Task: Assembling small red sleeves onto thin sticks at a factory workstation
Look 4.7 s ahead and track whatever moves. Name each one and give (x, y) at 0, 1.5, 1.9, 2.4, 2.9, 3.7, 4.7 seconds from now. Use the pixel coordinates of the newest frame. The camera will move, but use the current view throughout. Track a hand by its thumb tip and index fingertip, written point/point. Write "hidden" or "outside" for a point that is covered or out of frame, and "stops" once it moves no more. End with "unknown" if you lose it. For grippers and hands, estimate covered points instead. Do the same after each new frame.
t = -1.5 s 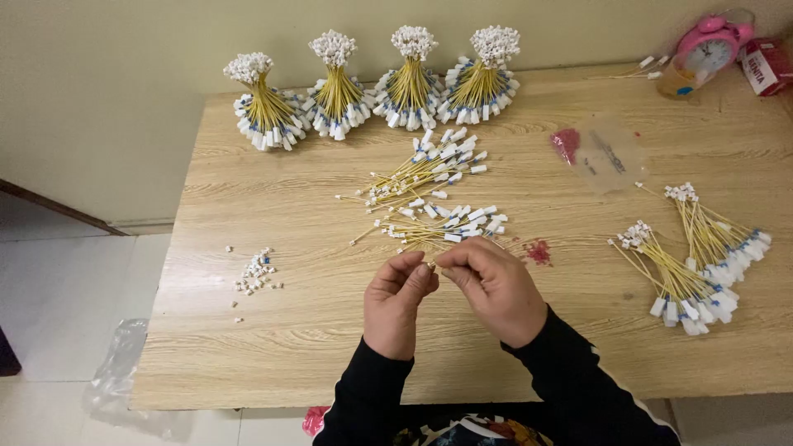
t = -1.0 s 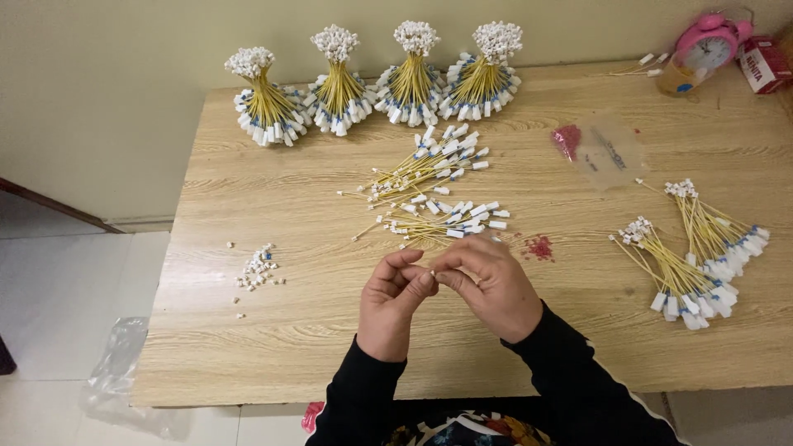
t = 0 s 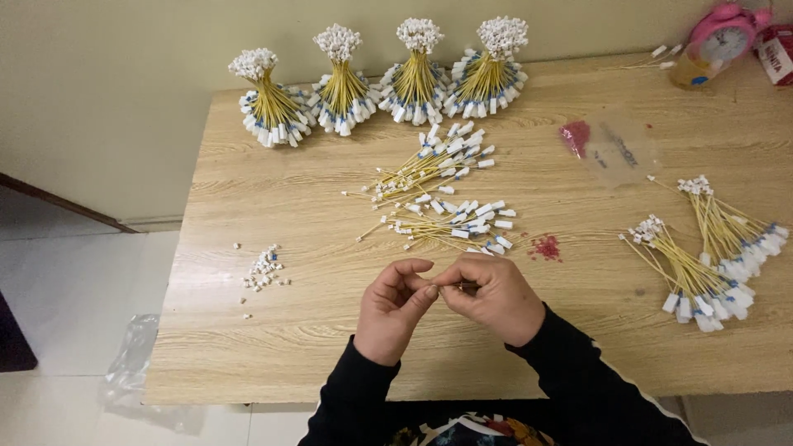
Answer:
yellow wire stick with white connectors: (463, 285) (477, 295) stops
yellow wire stick with white connectors: hidden (432, 233) (451, 233) (460, 249) (465, 248) (471, 256) (476, 284)
left hand: (435, 291)/(427, 267) (378, 244)/(378, 241) (410, 249)/(408, 244) (421, 256)/(424, 260) (428, 262)/(422, 254) (438, 270)/(433, 255) (398, 256)/(394, 247)
right hand: (444, 287)/(435, 286) (501, 232)/(508, 232) (515, 244)/(522, 237) (450, 276)/(448, 264) (446, 274)/(443, 265) (449, 280)/(448, 274) (441, 291)/(437, 288)

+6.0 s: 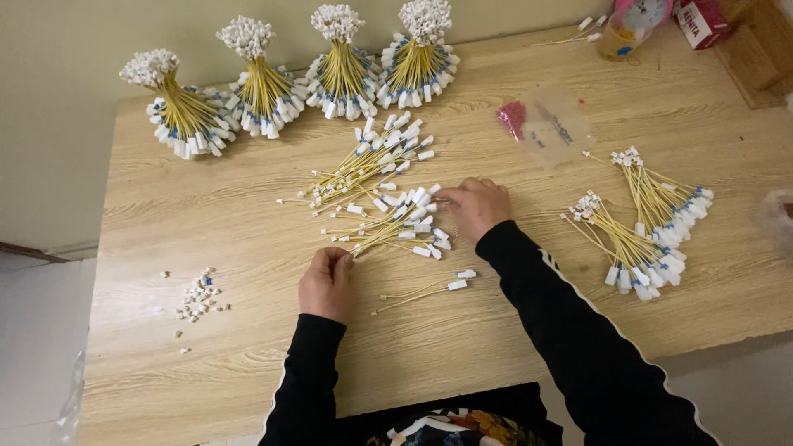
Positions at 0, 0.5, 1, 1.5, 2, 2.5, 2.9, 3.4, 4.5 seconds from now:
yellow wire stick with white connectors: (389, 230) (391, 237) (392, 237) (390, 239) (401, 258) (409, 261) (409, 265) (406, 266) (409, 302)
left hand: (346, 258)/(346, 258) (346, 264)/(350, 260) (360, 270)/(362, 264) (360, 263)/(361, 259) (366, 270)/(370, 260) (375, 273)/(369, 258) (376, 279)/(371, 261) (369, 281)/(364, 261) (338, 242)/(333, 234)
right hand: (450, 204)/(440, 196) (481, 229)/(481, 224) (466, 222)/(474, 221) (423, 251)/(421, 247) (394, 281)/(388, 274) (383, 281)/(379, 276) (384, 286)/(382, 280) (385, 290)/(378, 285) (492, 231)/(488, 222)

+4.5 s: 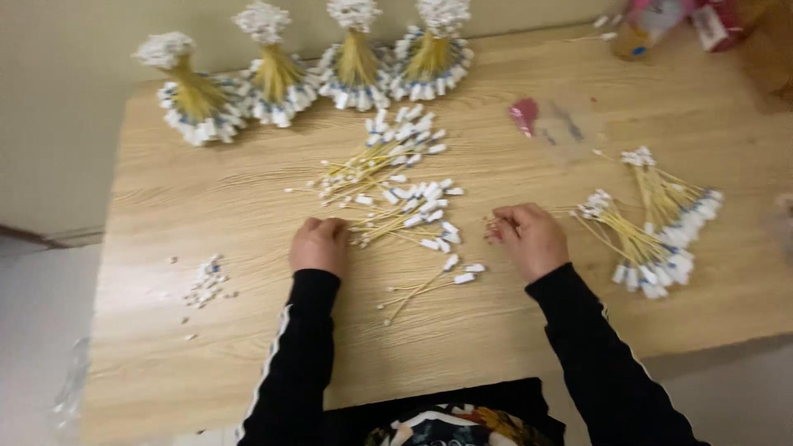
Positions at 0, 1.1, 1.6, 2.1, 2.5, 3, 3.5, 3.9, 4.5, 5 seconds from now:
yellow wire stick with white connectors: hidden (402, 222) (404, 227) (407, 228) (427, 236) (426, 239) (422, 243) (423, 251) (440, 267) (423, 275)
left hand: (344, 233)/(340, 225) (362, 259)/(360, 249) (366, 264)/(365, 253) (377, 263)/(375, 251) (387, 266)/(383, 251) (392, 267)/(379, 249) (395, 273)/(382, 249) (391, 277)/(378, 251) (396, 289)/(389, 268) (333, 226)/(333, 219)
right hand: (500, 226)/(496, 216) (486, 215)/(490, 213) (489, 215)/(495, 212) (486, 208)/(489, 202) (414, 259)/(408, 250) (403, 266)/(398, 260) (397, 276)/(400, 270) (396, 278)/(391, 277) (401, 285)/(398, 289) (469, 234)/(466, 224)

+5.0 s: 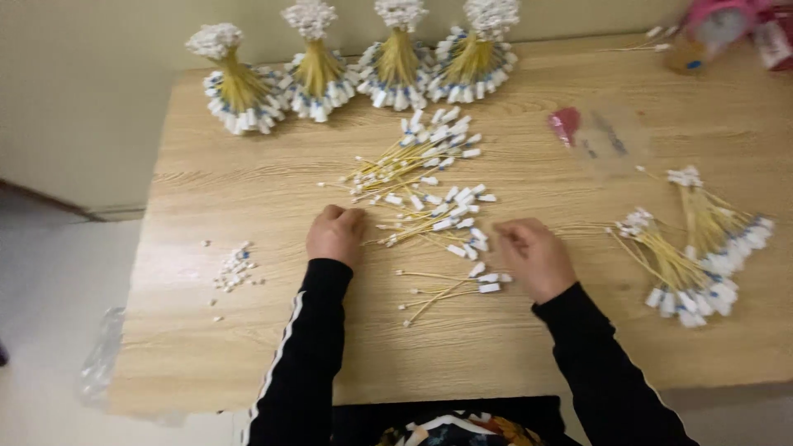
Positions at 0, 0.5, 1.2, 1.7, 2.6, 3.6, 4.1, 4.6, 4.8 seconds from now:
yellow wire stick with white connectors: hidden (398, 200) (433, 224) (460, 242) (456, 242) (454, 256) (456, 293) (448, 288) (448, 288)
left hand: (361, 222)/(361, 215) (374, 236)/(368, 233) (411, 261)/(405, 255) (416, 264)/(415, 257) (424, 269)/(409, 248) (419, 278)/(409, 251) (423, 292)/(412, 261) (385, 228)/(383, 219) (392, 210)/(393, 201)
right hand: (500, 242)/(497, 231) (533, 229)/(534, 227) (503, 235)/(511, 232) (441, 263)/(439, 256) (429, 272)/(430, 266) (436, 285)/(432, 279) (429, 294)/(427, 286) (523, 235)/(517, 222) (542, 229)/(538, 218)

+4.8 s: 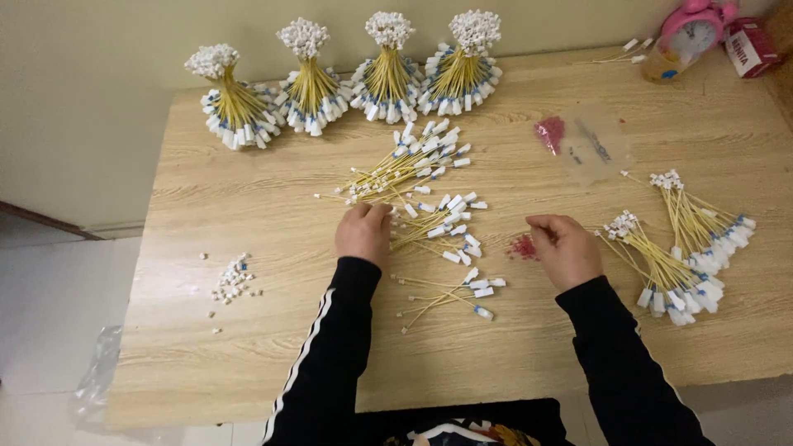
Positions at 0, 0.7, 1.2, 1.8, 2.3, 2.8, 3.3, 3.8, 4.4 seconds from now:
yellow wire stick with white connectors: hidden hidden (393, 176) (398, 206) (375, 226) (386, 227) (430, 238) (439, 255) (442, 264)
left hand: (388, 218)/(388, 209) (345, 182)/(350, 158) (351, 180)/(352, 174) (339, 228)/(334, 225) (318, 247)/(317, 241) (329, 250)/(330, 244) (383, 266)/(380, 256) (406, 275)/(393, 257) (407, 282)/(397, 261)
right hand: (534, 232)/(530, 222) (540, 237)/(538, 231) (534, 244)/(535, 238) (551, 240)/(554, 238) (558, 230)/(556, 222) (551, 230)/(549, 225) (459, 257)/(457, 243) (412, 277)/(412, 273) (409, 285)/(412, 279)

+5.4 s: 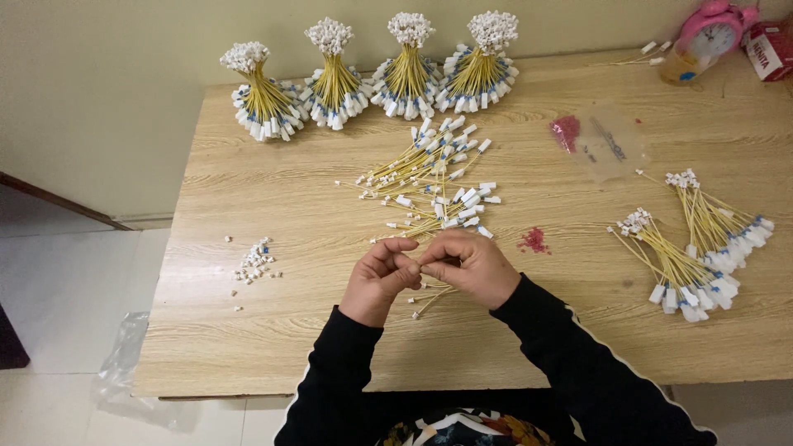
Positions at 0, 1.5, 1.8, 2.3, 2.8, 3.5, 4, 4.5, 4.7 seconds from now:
yellow wire stick with white connectors: (451, 248) (453, 284) (454, 283) (456, 286) (459, 289) (459, 289) (459, 289) hidden hidden
yellow wire stick with white connectors: hidden (449, 222) (464, 214) (464, 231) (458, 243) (457, 243) (454, 245) (462, 244) (464, 245)
left hand: (419, 268)/(411, 244) (411, 290)/(414, 278) (409, 293)/(418, 285) (441, 280)/(437, 265) (427, 261)/(425, 255) (411, 258)/(412, 252) stops
right hand: (420, 268)/(421, 264) (454, 255)/(466, 258) (458, 223)/(460, 240) (444, 237)/(454, 253) (488, 251)/(490, 249) (546, 251)/(551, 252) (482, 251)/(487, 241) (434, 268)/(430, 255) (435, 269)/(433, 255)

